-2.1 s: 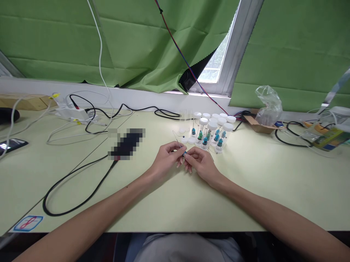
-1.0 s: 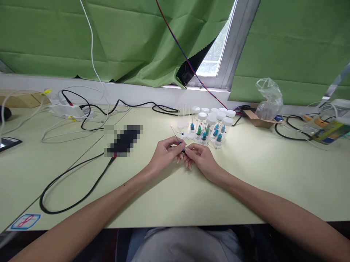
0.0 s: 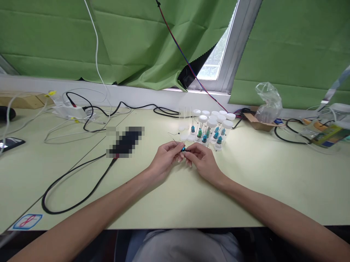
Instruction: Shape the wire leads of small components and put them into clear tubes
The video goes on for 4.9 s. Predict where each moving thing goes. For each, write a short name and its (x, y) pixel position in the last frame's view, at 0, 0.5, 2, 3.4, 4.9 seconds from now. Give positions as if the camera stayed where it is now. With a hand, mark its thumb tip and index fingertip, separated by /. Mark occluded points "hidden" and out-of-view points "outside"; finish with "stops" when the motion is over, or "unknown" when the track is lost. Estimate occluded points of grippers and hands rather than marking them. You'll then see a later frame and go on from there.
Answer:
left hand: (186, 143)/(184, 150) (185, 143)/(184, 148) (187, 144)/(188, 142) (186, 143)/(184, 146) (185, 142)/(184, 143)
right hand: (184, 152)/(185, 154) (184, 153)/(186, 153) (190, 142)/(189, 152) (188, 147)/(191, 148) (188, 144)/(190, 149)

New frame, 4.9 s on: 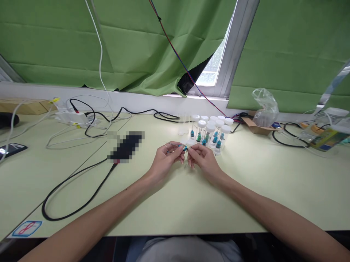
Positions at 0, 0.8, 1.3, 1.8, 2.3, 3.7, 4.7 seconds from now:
right hand: (188, 149)/(190, 154) (187, 151)/(189, 151) (192, 144)/(187, 161) (189, 147)/(189, 158) (194, 143)/(188, 160) (189, 151)/(191, 150) (189, 147)/(190, 152)

